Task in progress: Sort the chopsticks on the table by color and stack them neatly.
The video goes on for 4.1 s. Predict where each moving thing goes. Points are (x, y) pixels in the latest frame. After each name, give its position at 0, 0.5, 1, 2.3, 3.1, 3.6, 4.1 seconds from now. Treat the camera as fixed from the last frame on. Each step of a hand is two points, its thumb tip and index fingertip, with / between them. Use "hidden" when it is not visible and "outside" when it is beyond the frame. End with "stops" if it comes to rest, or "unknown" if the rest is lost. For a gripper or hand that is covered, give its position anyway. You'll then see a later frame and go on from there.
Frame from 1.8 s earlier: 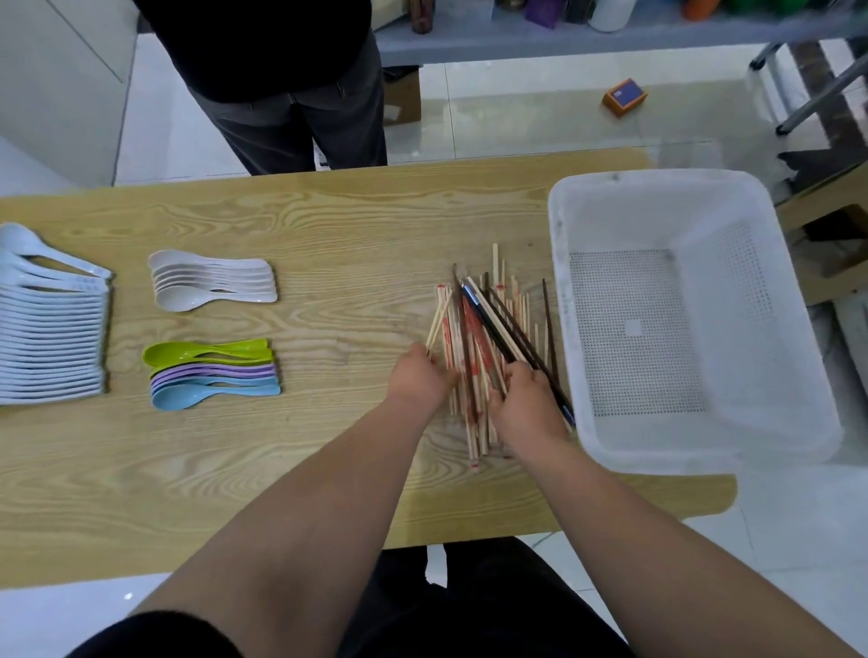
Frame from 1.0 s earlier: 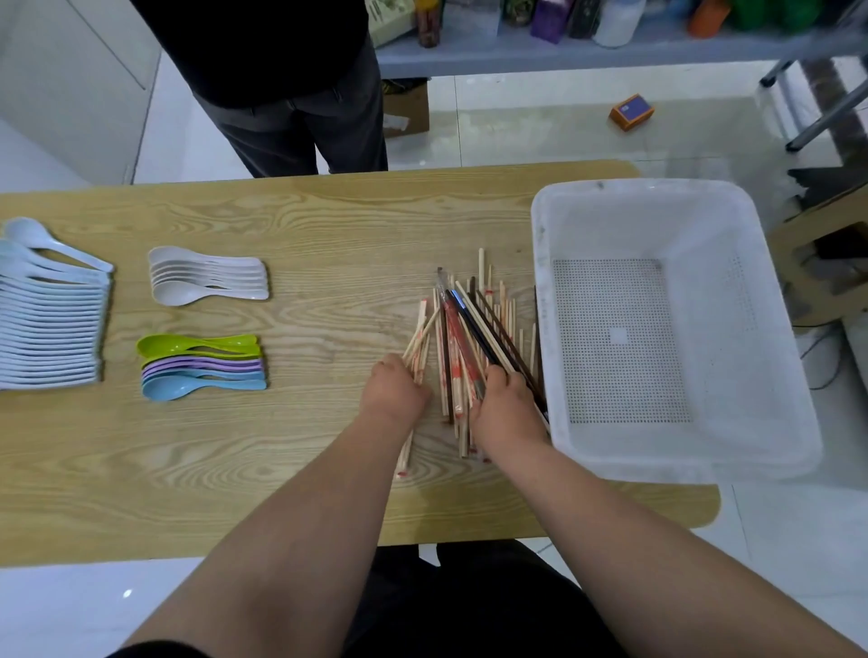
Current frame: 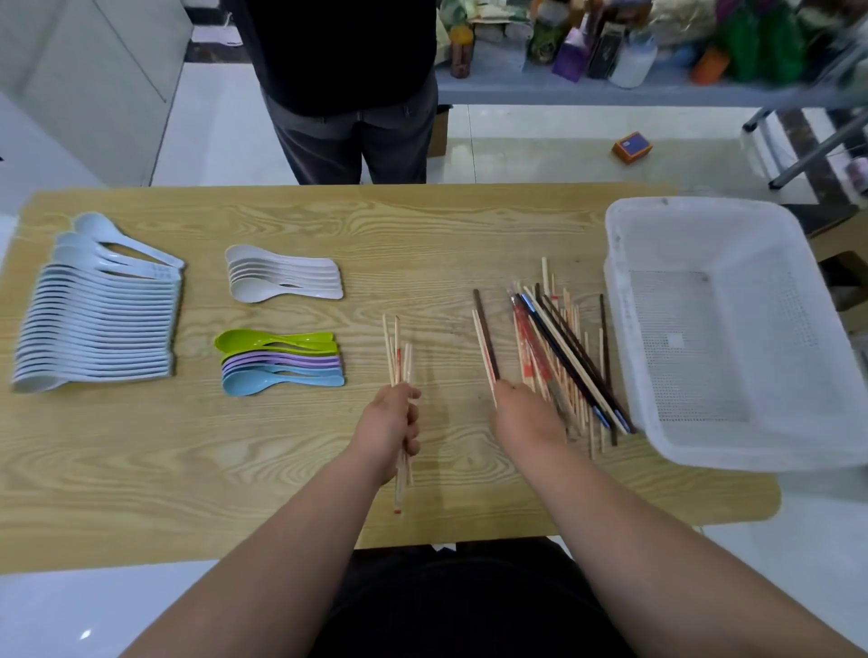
bundle of light wooden chopsticks: (401, 407) (386, 400) (424, 390) (425, 397) (403, 395) (414, 384) (412, 388)
left hand: (410, 394)/(419, 395) (394, 396)/(396, 386) (429, 394)/(432, 381) (438, 388)/(435, 388) (418, 387)/(415, 386) (428, 381)/(430, 375) (426, 372)/(435, 367)
right hand: (513, 407)/(502, 393) (430, 422)/(435, 406) (524, 392)/(531, 377) (508, 371)/(516, 359) (524, 387)/(520, 380) (445, 390)/(445, 386) (414, 399)/(423, 407)

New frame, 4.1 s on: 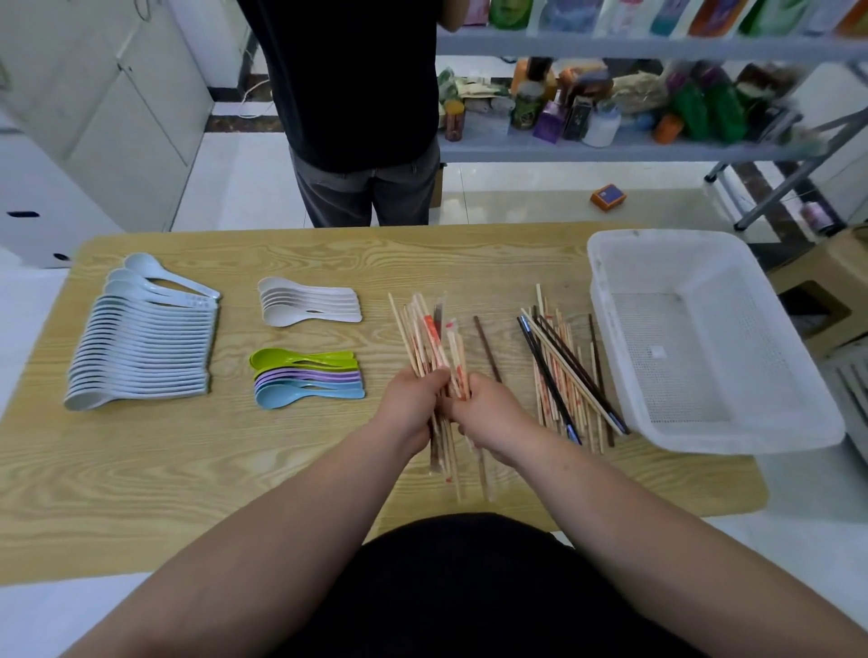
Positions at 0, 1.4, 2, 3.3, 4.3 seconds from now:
bundle of light wooden chopsticks: (433, 385) (454, 376) (455, 389) (450, 403) (471, 386)
bunch of mixed dark and light chopsticks: (570, 376) (570, 376) (551, 372) (512, 382) (512, 382)
left hand: (443, 374)/(451, 369) (472, 372)/(458, 364) (471, 388)/(462, 386) (465, 403)/(456, 399) (488, 381)/(487, 371)
right hand: (436, 393)/(444, 398) (465, 347)/(447, 352) (560, 374)/(557, 360) (554, 376)/(560, 367) (491, 374)/(488, 369)

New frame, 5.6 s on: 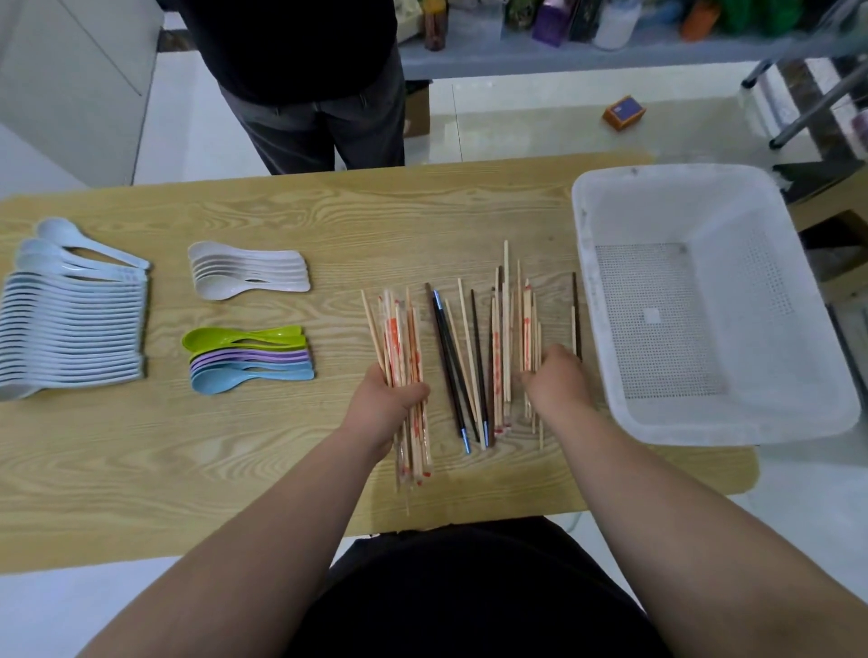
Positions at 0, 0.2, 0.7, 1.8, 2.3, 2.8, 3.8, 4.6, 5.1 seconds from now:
bundle of light wooden chopsticks: (404, 384) (408, 383) (406, 383) (407, 369) (409, 376) (418, 375) (403, 380) (395, 372) (393, 371)
left hand: (425, 389)/(407, 374) (432, 388)/(412, 372) (430, 387)/(411, 372) (427, 365)/(421, 353) (435, 381)/(434, 365) (442, 379)/(434, 362) (432, 381)/(417, 369) (421, 379)/(415, 357) (423, 377)/(415, 358)
right hand: (526, 372)/(547, 354) (525, 375)/(537, 366) (540, 375)/(527, 374) (415, 382)/(425, 358) (444, 355)/(451, 350) (498, 344)/(508, 336) (528, 369)/(535, 361) (436, 391)/(433, 378) (430, 390)/(439, 376)

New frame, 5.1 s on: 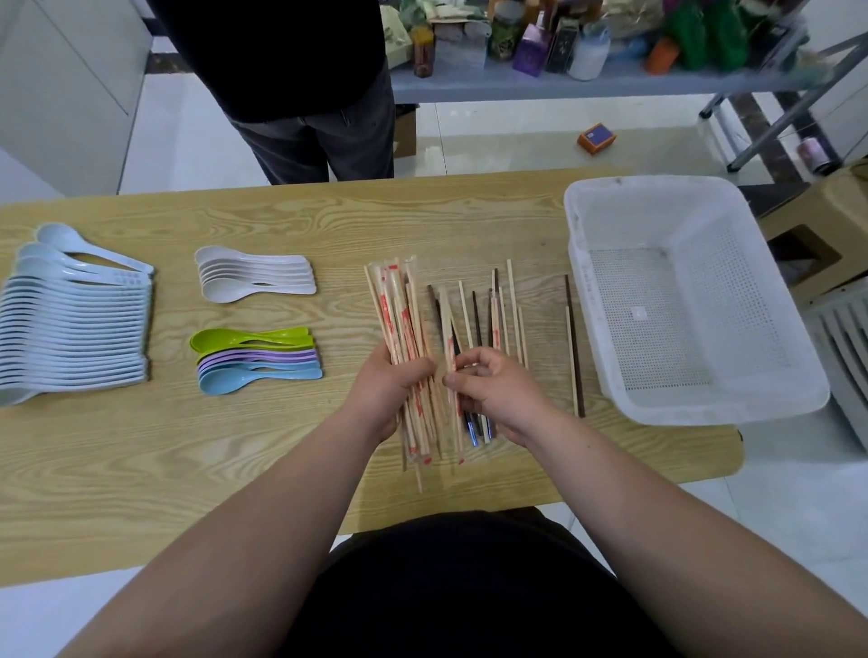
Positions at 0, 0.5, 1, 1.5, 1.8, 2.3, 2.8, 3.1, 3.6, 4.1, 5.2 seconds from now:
bundle of light wooden chopsticks: (406, 362) (425, 373) (423, 379) (409, 377) (404, 377) (401, 378) (400, 383) (398, 383) (400, 382) (402, 380) (422, 377)
left hand: (435, 367)/(426, 350) (452, 378)/(441, 362) (452, 383)/(435, 370) (434, 377)/(422, 367) (431, 378)/(418, 368) (427, 376)/(414, 366) (428, 381)/(411, 368) (424, 382)/(409, 369) (424, 380)/(410, 369) (427, 379)/(413, 367) (447, 380)/(437, 364)
right hand: (443, 379)/(451, 366) (457, 367)/(449, 363) (539, 394)/(564, 360) (526, 378)/(535, 357) (525, 383)/(529, 382) (521, 372)/(530, 364) (502, 364)/(516, 363) (517, 368)/(522, 366) (527, 377)/(528, 375) (543, 377)/(531, 378) (452, 388)/(442, 371)

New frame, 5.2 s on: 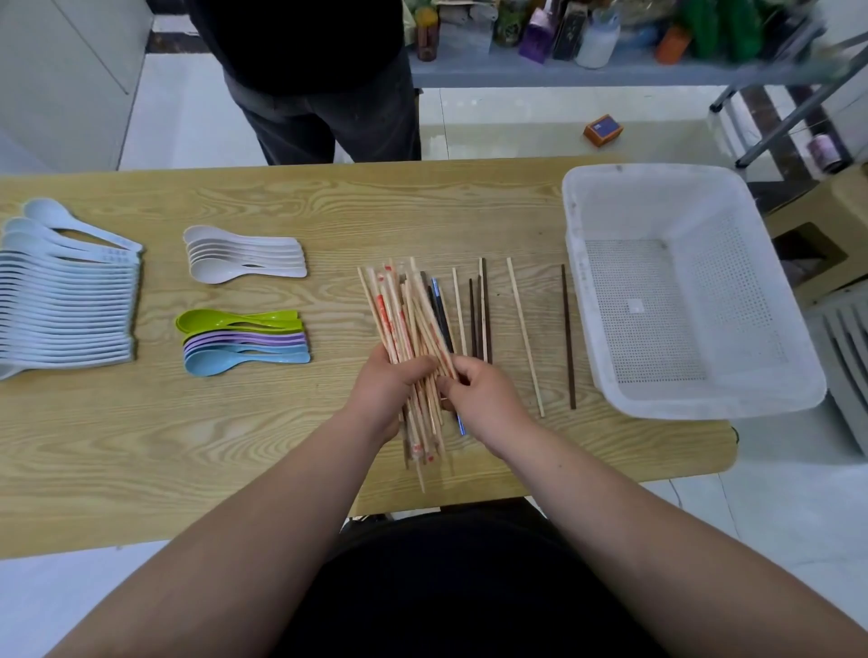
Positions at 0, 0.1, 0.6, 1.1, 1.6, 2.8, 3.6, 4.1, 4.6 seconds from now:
bundle of light wooden chopsticks: (410, 364) (408, 364) (402, 363) (377, 371) (367, 368) (348, 363) (378, 280) (382, 304) (377, 301)
left hand: (435, 367)/(426, 350) (437, 367)/(425, 350) (431, 359)/(417, 351) (405, 366)/(391, 363) (395, 367)/(381, 362) (379, 366)/(369, 356) (410, 313)/(380, 277) (405, 318)/(390, 297) (406, 327)/(395, 296)
right hand: (439, 376)/(430, 357) (436, 374)/(439, 344) (421, 370)/(424, 353) (459, 349)/(457, 347) (463, 353)/(463, 342) (374, 377)/(372, 365) (346, 256)/(366, 204) (353, 299)/(364, 258) (346, 294)/(361, 250)

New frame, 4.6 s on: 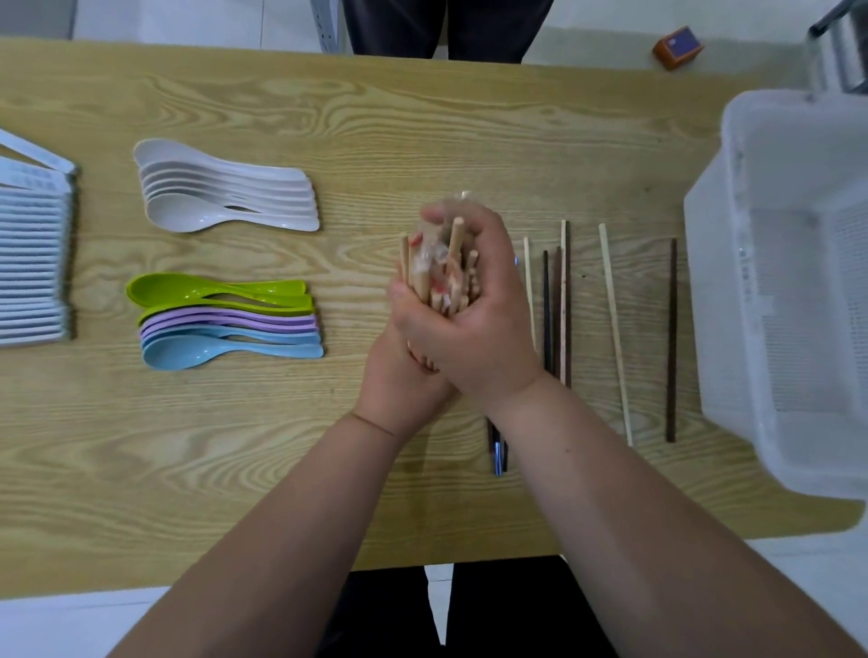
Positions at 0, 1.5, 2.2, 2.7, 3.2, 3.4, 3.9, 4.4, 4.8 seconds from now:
bundle of light wooden chopsticks: (437, 296) (394, 389) (362, 415) (415, 404) (499, 375) (512, 373) (507, 360) (512, 333) (514, 280)
bunch of mixed dark and light chopsticks: (529, 353) (524, 374) (515, 392) (514, 388) (539, 367) (548, 374) (540, 361) (542, 330) (531, 288)
left hand: (472, 332)/(456, 280) (436, 416)/(411, 377) (402, 451)/(389, 413) (461, 440)/(462, 397) (578, 396)/(532, 343) (604, 402)/(543, 342) (561, 399)/(550, 353) (565, 368)/(553, 325) (542, 299)/(502, 268)
right hand: (393, 288)/(425, 215) (505, 393)/(556, 356) (518, 399)/(531, 384) (487, 386)/(478, 381) (530, 331)/(501, 325) (556, 316)/(496, 321) (551, 306)/(489, 310) (541, 298)/(498, 296) (535, 278)/(518, 243)

